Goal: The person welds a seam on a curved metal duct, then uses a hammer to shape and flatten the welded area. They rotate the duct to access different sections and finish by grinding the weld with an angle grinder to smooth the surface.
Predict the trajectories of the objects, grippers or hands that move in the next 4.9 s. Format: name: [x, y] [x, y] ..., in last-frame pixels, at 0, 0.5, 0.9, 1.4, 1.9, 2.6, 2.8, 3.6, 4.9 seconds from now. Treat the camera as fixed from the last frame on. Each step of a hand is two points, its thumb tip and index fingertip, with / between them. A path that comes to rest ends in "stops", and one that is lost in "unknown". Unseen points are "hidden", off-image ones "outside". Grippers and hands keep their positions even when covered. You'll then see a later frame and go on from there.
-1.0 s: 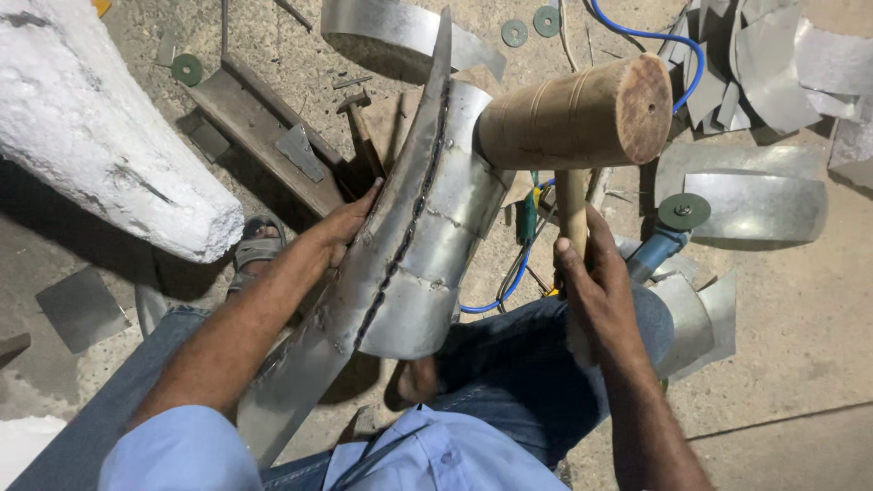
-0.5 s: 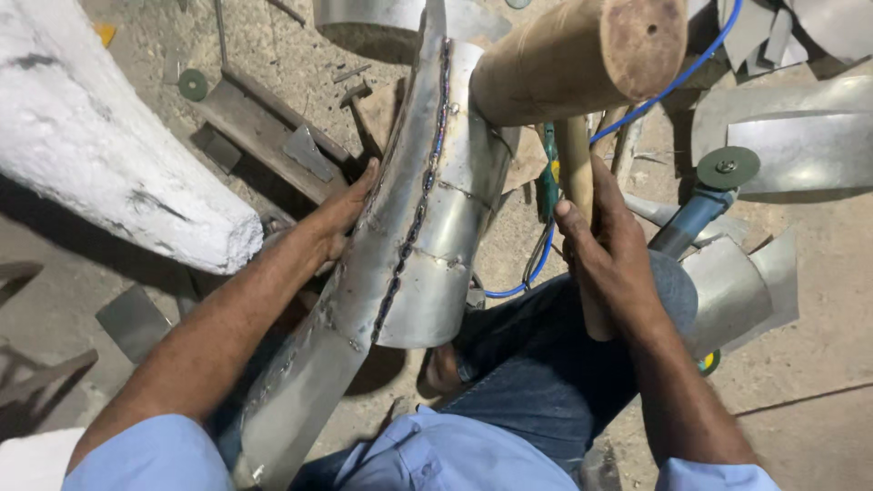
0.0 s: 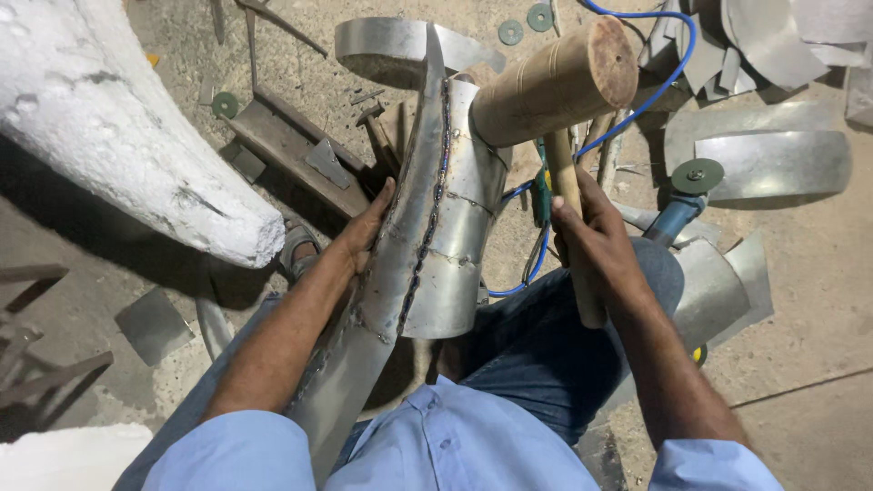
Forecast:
curved welded metal duct: [419, 232] [422, 233] [429, 237] [409, 234] [431, 237] [415, 238] [412, 235] [396, 227] [398, 217]
wooden mallet: [557, 116] [678, 91] [761, 103] [612, 86] [608, 73] [560, 115] [591, 124] [593, 144] [583, 140]
left hand: [391, 180]/[431, 203] [392, 176]/[424, 194] [394, 182]/[426, 204] [383, 176]/[416, 193] [391, 181]/[414, 206] [378, 185]/[406, 198] [381, 183]/[388, 190] [373, 176]/[400, 185] [371, 166]/[398, 167]
right hand: [555, 200]/[558, 166] [642, 141]/[657, 116] [768, 118]/[757, 88] [616, 137]/[599, 137] [622, 137]/[620, 115] [588, 169]/[586, 159] [608, 173]/[591, 163] [593, 183]/[588, 164] [563, 219]/[579, 173]

